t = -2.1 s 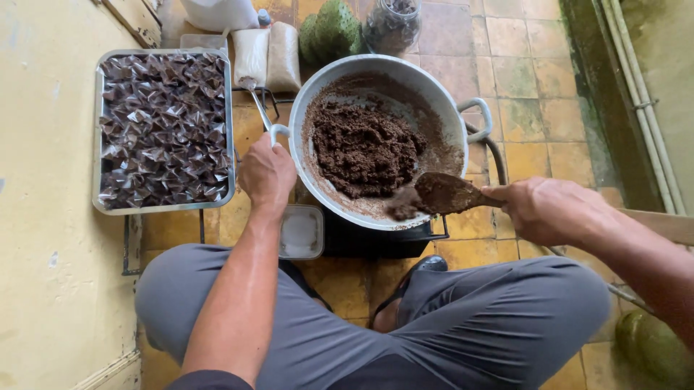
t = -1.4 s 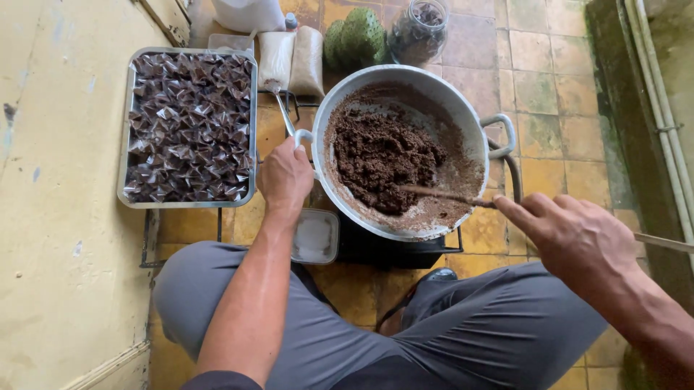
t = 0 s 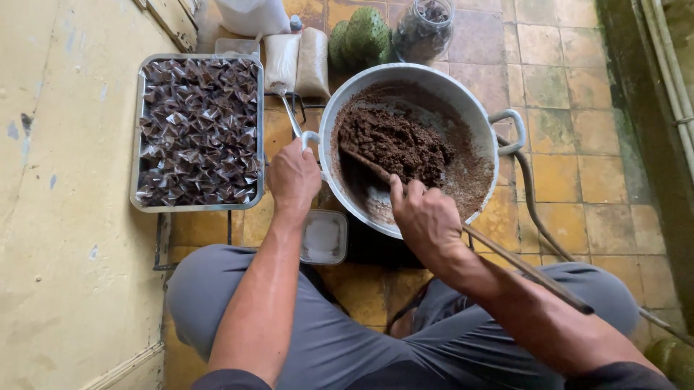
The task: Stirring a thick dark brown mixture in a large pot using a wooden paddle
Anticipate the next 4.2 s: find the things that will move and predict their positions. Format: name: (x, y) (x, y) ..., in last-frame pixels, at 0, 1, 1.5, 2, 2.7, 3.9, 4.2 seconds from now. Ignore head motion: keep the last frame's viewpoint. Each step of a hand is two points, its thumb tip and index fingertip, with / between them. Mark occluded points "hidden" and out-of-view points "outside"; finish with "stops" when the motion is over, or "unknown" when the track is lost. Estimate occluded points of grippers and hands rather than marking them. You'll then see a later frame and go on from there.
long wooden paddle: (375, 169) (396, 148) (393, 112) (441, 140) (469, 161) (436, 141) (423, 168)
right hand: (410, 194)/(400, 177) (436, 175)/(416, 157) (436, 129)/(413, 113) (493, 158)/(467, 141) (499, 173)/(496, 167) (485, 162)/(472, 146) (457, 186)/(450, 173)

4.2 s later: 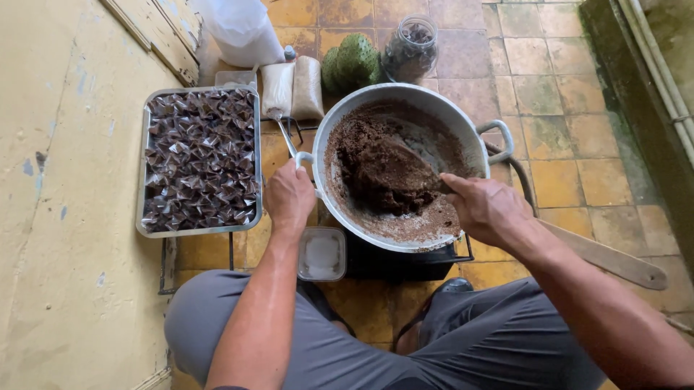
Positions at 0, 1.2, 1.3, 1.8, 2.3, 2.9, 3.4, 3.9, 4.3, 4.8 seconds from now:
long wooden paddle: (418, 177) (452, 162) (476, 166) (465, 195) (437, 146) (405, 167) (435, 187) (450, 174) (428, 178) (485, 207)
right hand: (453, 192)/(445, 180) (490, 174)/(500, 181) (516, 172)/(518, 169) (489, 202)/(500, 212) (461, 160)/(458, 153) (447, 179)/(431, 164) (471, 193)/(474, 199) (486, 182)/(495, 193) (457, 190)/(458, 188) (521, 220)/(536, 232)

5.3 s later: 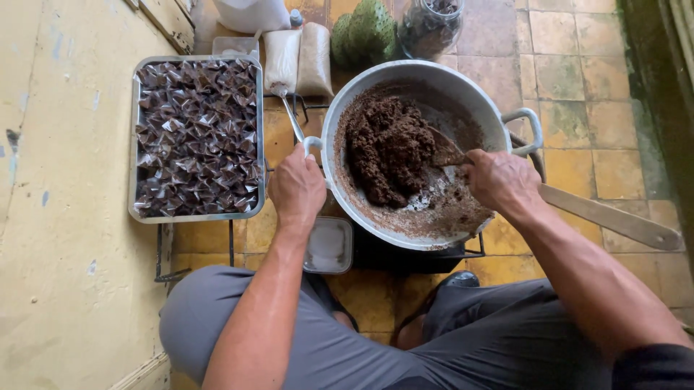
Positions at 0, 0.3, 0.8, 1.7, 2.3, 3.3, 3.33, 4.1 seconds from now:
long wooden paddle: (450, 153) (452, 145) (427, 167) (438, 160) (430, 155) (426, 125) (430, 129) (416, 150)
right hand: (472, 169)/(475, 165) (488, 157)/(488, 159) (467, 180)/(461, 164) (477, 176)/(474, 174) (470, 169)/(466, 165) (453, 140)/(456, 150) (456, 144)/(459, 154) (442, 160)/(445, 164)

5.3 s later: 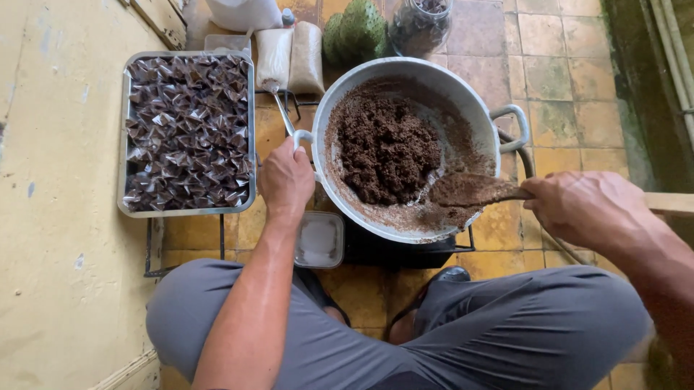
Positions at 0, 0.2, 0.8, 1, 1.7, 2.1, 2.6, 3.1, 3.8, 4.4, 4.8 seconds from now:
long wooden paddle: (488, 191) (462, 212) (409, 186) (415, 182) (438, 164) (458, 154) (429, 138) (394, 161) (382, 185) (419, 168) (460, 141)
right hand: (531, 195)/(542, 202) (503, 220)/(507, 216) (428, 208)/(431, 204) (439, 201)/(441, 209) (471, 194)/(464, 203) (496, 186)/(496, 194) (485, 170)/(467, 145) (434, 191)/(422, 163) (412, 219)/(408, 195) (443, 198)/(437, 212) (489, 170)/(488, 172)

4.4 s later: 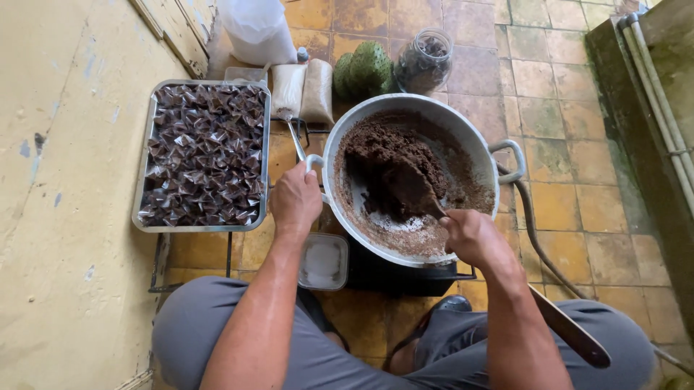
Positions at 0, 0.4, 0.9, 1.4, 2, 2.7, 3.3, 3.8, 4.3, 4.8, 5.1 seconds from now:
long wooden paddle: (423, 195) (463, 171) (414, 187) (405, 164) (396, 186) (494, 210) (444, 148) (427, 168) (447, 175) (445, 185) (424, 187)
right hand: (446, 224)/(441, 237) (491, 199)/(490, 201) (459, 218)/(450, 201) (438, 184)/(434, 168) (443, 196)/(420, 180) (537, 216)/(530, 209) (468, 158)/(468, 150) (471, 179)/(457, 169) (491, 189)/(482, 174) (481, 198)/(483, 199) (452, 205)/(451, 200)

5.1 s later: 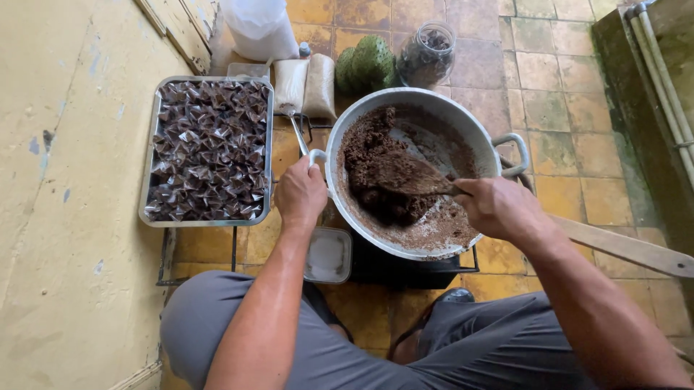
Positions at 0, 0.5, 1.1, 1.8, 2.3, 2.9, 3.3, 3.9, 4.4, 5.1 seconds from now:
long wooden paddle: (429, 182) (477, 192) (511, 191) (475, 208) (423, 211) (427, 207) (449, 196) (449, 193) (468, 191) (421, 195)
right hand: (458, 200)/(456, 196) (511, 203)/(506, 197) (549, 200)/(549, 212) (507, 219)/(499, 218) (438, 232)/(442, 225) (454, 222)/(458, 233) (472, 213)/(471, 232) (484, 202)/(493, 226) (501, 208)/(503, 213) (465, 215)/(454, 198)

